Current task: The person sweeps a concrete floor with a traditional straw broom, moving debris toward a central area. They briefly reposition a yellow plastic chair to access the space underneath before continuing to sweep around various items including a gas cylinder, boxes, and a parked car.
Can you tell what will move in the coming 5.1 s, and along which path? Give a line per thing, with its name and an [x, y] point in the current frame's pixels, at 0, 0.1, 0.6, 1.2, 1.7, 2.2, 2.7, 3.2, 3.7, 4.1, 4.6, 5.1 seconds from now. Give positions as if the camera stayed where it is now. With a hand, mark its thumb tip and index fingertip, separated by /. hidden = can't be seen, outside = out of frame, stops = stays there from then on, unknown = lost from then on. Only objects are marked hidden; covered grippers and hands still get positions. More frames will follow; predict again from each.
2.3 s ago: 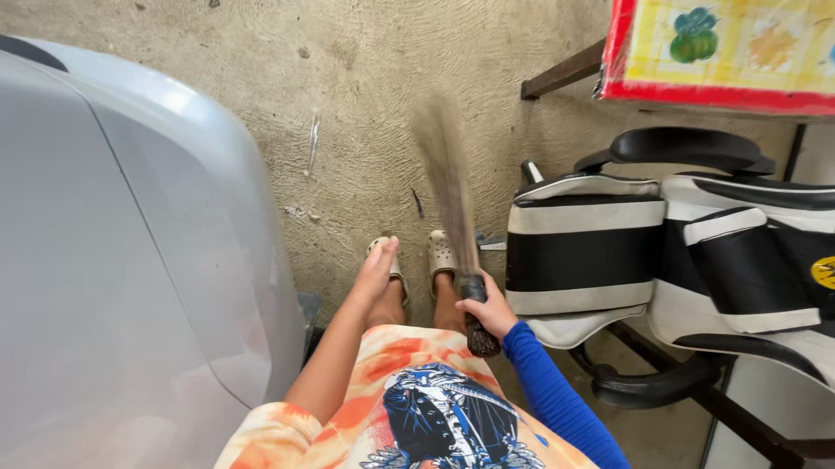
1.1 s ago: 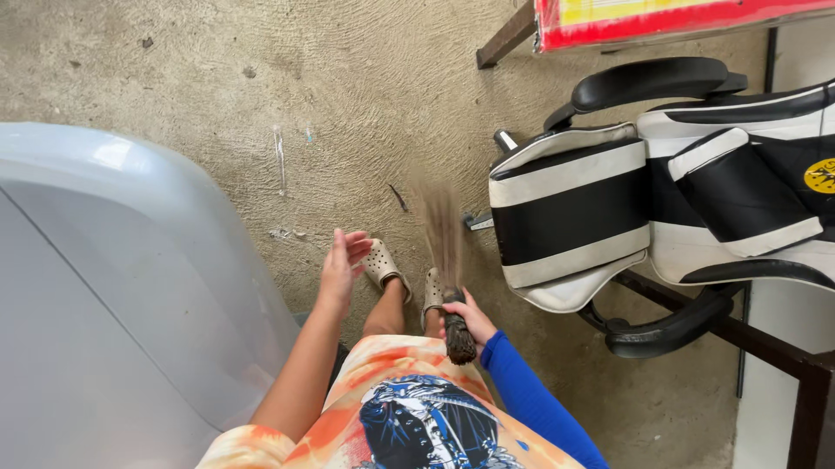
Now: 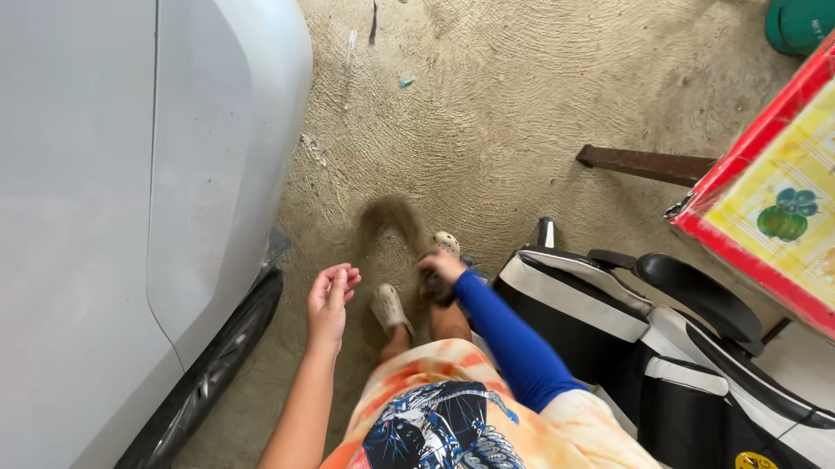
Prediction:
straw broom: [415, 244] [441, 205] [421, 290] [338, 229] [365, 188] outside [471, 44] outside outside outside outside outside
left hand: [338, 272]/[347, 267] [329, 284]/[338, 279] [330, 287]/[338, 281] [315, 246]/[323, 240] [323, 163]/[330, 161] [396, 84]/[401, 85] outside outside outside outside outside outside
right hand: [416, 262]/[414, 254] [446, 245]/[450, 225] [427, 294]/[429, 301] [364, 253]/[361, 233] [383, 203]/[373, 179] [502, 35]/[498, 20] [493, 59]/[485, 67] outside outside outside outside outside

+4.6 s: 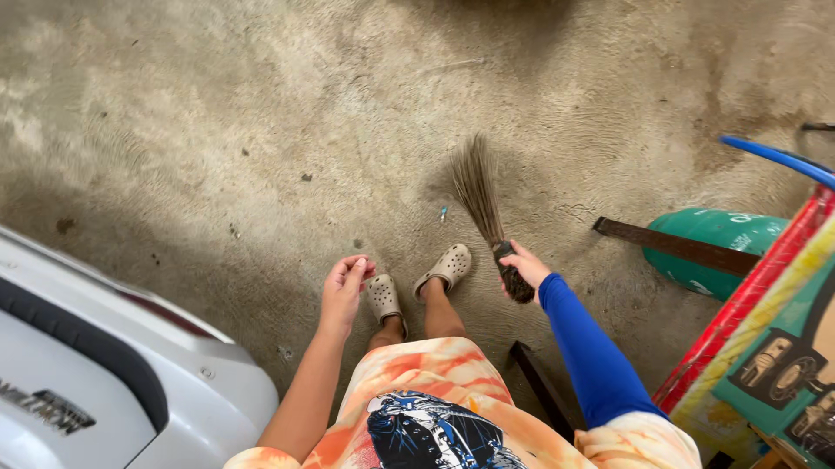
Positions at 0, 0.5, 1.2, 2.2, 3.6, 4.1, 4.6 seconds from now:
straw broom: [489, 221] [499, 242] [417, 108] [515, 34] [442, 3] [434, 172] [388, 296]
left hand: [360, 263]/[367, 259] [426, 225]/[429, 222] outside outside outside outside [411, 17]/[423, 18]
right hand: [503, 263]/[511, 242] [510, 262]/[508, 261] [439, 144]/[441, 138] [521, 77]/[527, 81] [405, 41]/[451, 64] [403, 187]/[422, 193] [373, 289]/[380, 291]

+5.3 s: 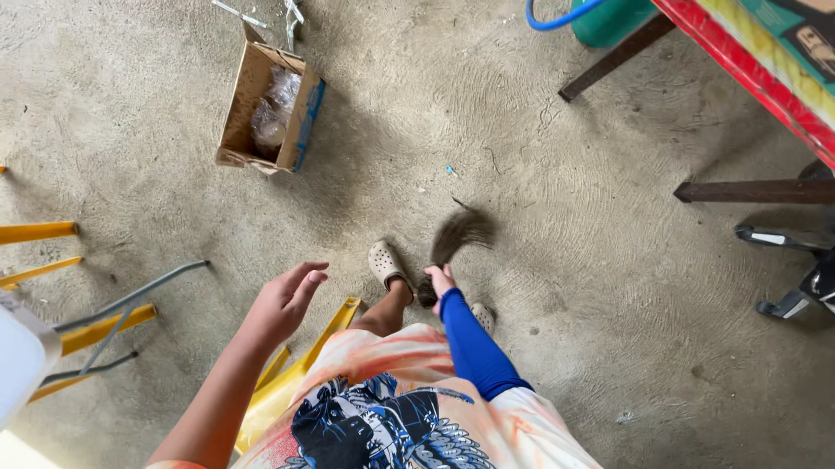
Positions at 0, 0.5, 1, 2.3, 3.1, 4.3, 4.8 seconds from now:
straw broom: [444, 253] [455, 222] [396, 193] [510, 37] [404, 125] outside outside
left hand: [319, 276]/[326, 267] [279, 225]/[293, 222] [245, 210]/[265, 211] [276, 77]/[294, 87] [191, 26]/[217, 42] outside [135, 64]/[158, 64]
right hand: [428, 267]/[434, 262] [447, 256]/[452, 247] [400, 215]/[408, 209] [488, 59]/[500, 58] [391, 129]/[384, 139] outside/[331, 8] outside

